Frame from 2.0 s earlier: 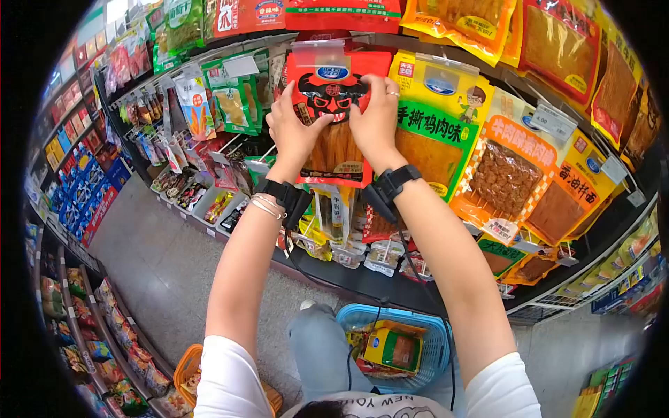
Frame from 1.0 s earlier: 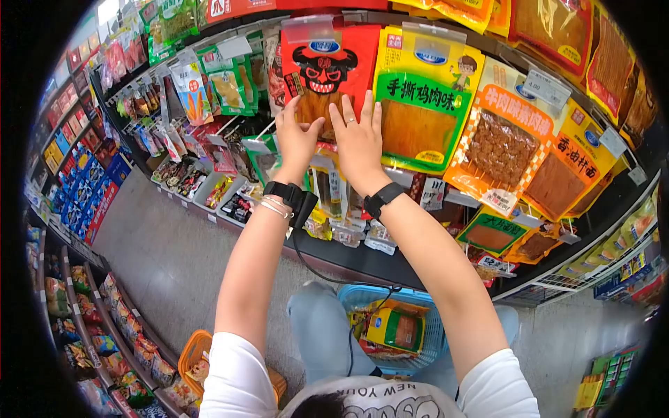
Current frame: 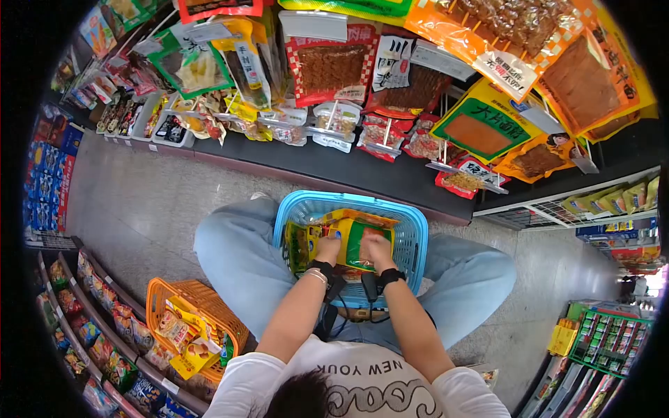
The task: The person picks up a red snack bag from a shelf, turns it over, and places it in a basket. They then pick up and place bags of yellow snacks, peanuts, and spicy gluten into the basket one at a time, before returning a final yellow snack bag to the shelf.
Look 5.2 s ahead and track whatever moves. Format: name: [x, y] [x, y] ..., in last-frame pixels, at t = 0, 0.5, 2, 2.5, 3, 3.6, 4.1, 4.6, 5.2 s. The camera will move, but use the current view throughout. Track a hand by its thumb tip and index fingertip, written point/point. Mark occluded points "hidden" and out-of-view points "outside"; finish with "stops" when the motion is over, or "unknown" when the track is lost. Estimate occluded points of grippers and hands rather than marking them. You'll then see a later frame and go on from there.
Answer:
yellow and green gluten snack bag: [355, 243] [359, 241] [391, 224] [396, 218] [360, 220] [377, 237] [359, 214] [371, 224] [372, 253]
left hand: [337, 239]/[336, 239] [332, 254]/[331, 257] [365, 242]/[365, 230] [371, 242]/[351, 203] [339, 221]/[344, 217] [348, 228]/[351, 222] [363, 246]/[362, 227] [349, 230]/[351, 219] [337, 219]/[321, 194]
right hand: [364, 239]/[363, 235] [370, 248]/[367, 245] [399, 249]/[400, 232] [385, 244]/[387, 233] [394, 238]/[410, 222] [391, 261]/[389, 247] [349, 268]/[353, 239] [393, 254]/[396, 241] [389, 265]/[393, 254]

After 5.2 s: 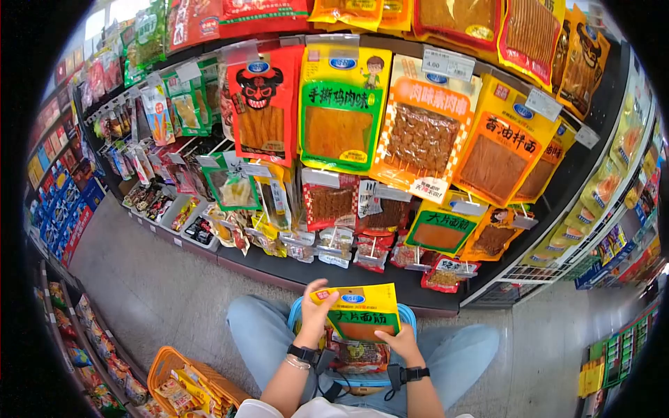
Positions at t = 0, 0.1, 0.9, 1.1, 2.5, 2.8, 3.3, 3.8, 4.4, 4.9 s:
yellow and green gluten snack bag: [361, 313] [357, 312] [365, 315] [385, 307] [445, 242] [443, 240] [445, 236] [445, 233] [444, 232] [443, 224]
left hand: [337, 295]/[326, 281] [334, 288]/[318, 271] [347, 296]/[343, 292] [374, 279]/[357, 262] [439, 228]/[438, 226] [439, 223]/[439, 222] [440, 218]/[439, 217] [442, 213]/[441, 212] [439, 211]/[437, 210] [424, 211]/[421, 209]
right hand: [377, 333]/[381, 326] [374, 332]/[378, 325] [379, 336]/[384, 329] [396, 332]/[400, 326] [466, 218]/[483, 219] [465, 216]/[481, 217] [475, 213]/[487, 215] [474, 213]/[487, 207] [471, 210]/[491, 204] [473, 223]/[497, 220]

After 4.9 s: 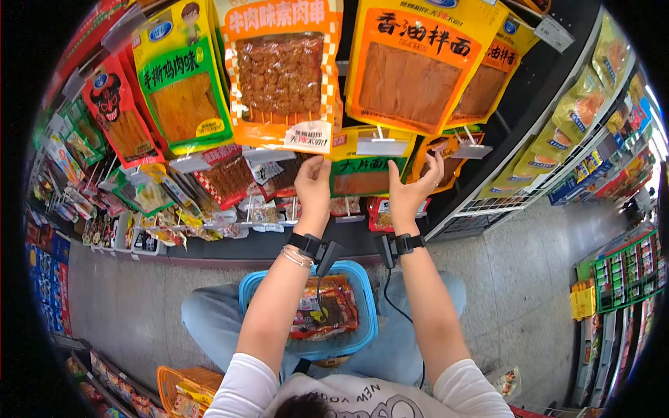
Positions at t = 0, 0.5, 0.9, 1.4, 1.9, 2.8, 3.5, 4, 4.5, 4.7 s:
yellow and orange snack bag: hidden hidden [304, 279] [301, 280] [322, 283] [305, 282] [277, 273] [289, 291] [297, 290] [297, 290]
red and white bag of brown tofu strips: [322, 310] [322, 310] [322, 310] [318, 313] [318, 313] [313, 337] stops
left hand: [327, 161]/[325, 158] [294, 274]/[295, 273] [299, 293]/[299, 293] [300, 298]/[300, 297] [297, 302]/[297, 302] [292, 299]/[294, 292] [283, 289]/[289, 283] [278, 297]/[282, 287] [295, 312]/[295, 299] [294, 311]/[294, 300]
right hand: [395, 164]/[430, 154] [314, 277]/[319, 274] [320, 284]/[320, 273] [320, 284]/[316, 276] [320, 290]/[321, 288] [313, 307]/[314, 293] [292, 314]/[292, 296] [310, 307]/[309, 295] [316, 308]/[315, 298] [314, 311]/[313, 299]

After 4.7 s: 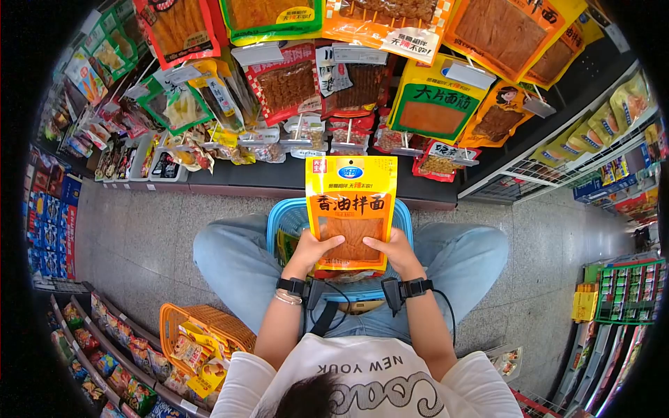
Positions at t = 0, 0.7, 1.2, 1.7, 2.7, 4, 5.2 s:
yellow and orange snack bag: [350, 214] [352, 216] [351, 214] [352, 215] [355, 223] [358, 225] [561, 73]
left hand: [343, 239]/[343, 226] [344, 241]/[342, 226] [345, 241]/[342, 227] [344, 242]/[340, 225] [352, 250]/[346, 226] [355, 252]/[353, 229] [566, 88]/[554, 74]
right hand: [366, 240]/[364, 227] [365, 242]/[363, 230] [365, 242]/[363, 229] [365, 243]/[364, 229] [366, 246]/[368, 231] [370, 252]/[371, 235] [605, 56]/[606, 61]

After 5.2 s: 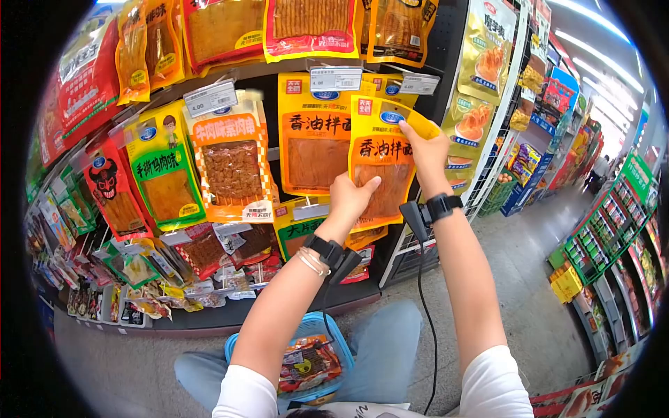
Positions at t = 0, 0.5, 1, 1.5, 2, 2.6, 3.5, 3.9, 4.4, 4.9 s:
yellow and orange snack bag: [385, 160] [386, 145] [388, 138] [393, 130] [393, 128] [389, 126] [389, 141] stops
red and white bag of brown tofu strips: [309, 365] [309, 365] [309, 365] [309, 365] [309, 365] [309, 365] [309, 365] [293, 360] [301, 361] [302, 358]
left hand: [376, 180]/[367, 173] [383, 159]/[375, 157] [381, 106]/[377, 106] [382, 97]/[378, 105] [382, 97]/[376, 107] [383, 96]/[378, 99] [265, 276]/[263, 271] [272, 350]/[269, 350] [297, 371]/[289, 374] [292, 372]/[288, 375]
right hand: [403, 121]/[411, 122] [403, 98]/[410, 100] [411, 95]/[418, 99] [414, 93]/[421, 95] [415, 92]/[426, 91] [403, 92]/[419, 94] [299, 284]/[300, 281] [296, 346]/[299, 345] [312, 355]/[315, 356] [311, 353]/[313, 353]

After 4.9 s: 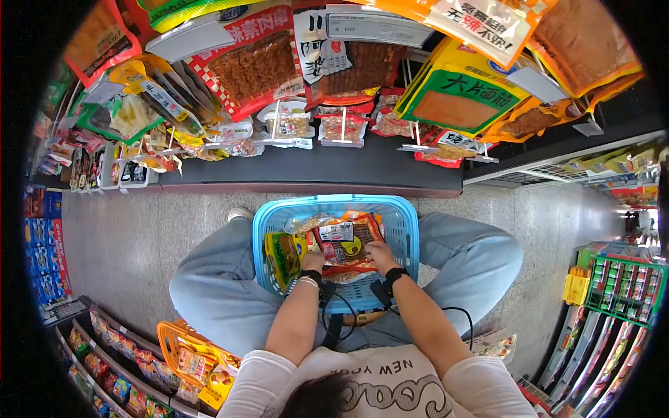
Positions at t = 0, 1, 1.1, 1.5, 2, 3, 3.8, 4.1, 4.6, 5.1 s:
red and white bag of brown tofu strips: [346, 243] [343, 280] [346, 283] [361, 273] [365, 271] [347, 280] [352, 264] [342, 218] [346, 140] [352, 102]
left hand: [325, 255]/[319, 257] [305, 247]/[303, 245] [308, 250]/[298, 235] [338, 277]/[338, 261] [339, 271]/[330, 246] [326, 269]/[330, 259] [324, 240]/[320, 216] [319, 192]/[321, 178] [310, 88]/[320, 85] [307, 38]/[319, 35]
right hand: [364, 246]/[364, 244] [356, 268]/[351, 248] [361, 274]/[358, 260] [377, 276]/[372, 260] [379, 278]/[376, 267] [373, 284]/[368, 267] [378, 227]/[427, 174] [364, 156]/[403, 130] [363, 66]/[413, 67] [381, 30]/[406, 33]

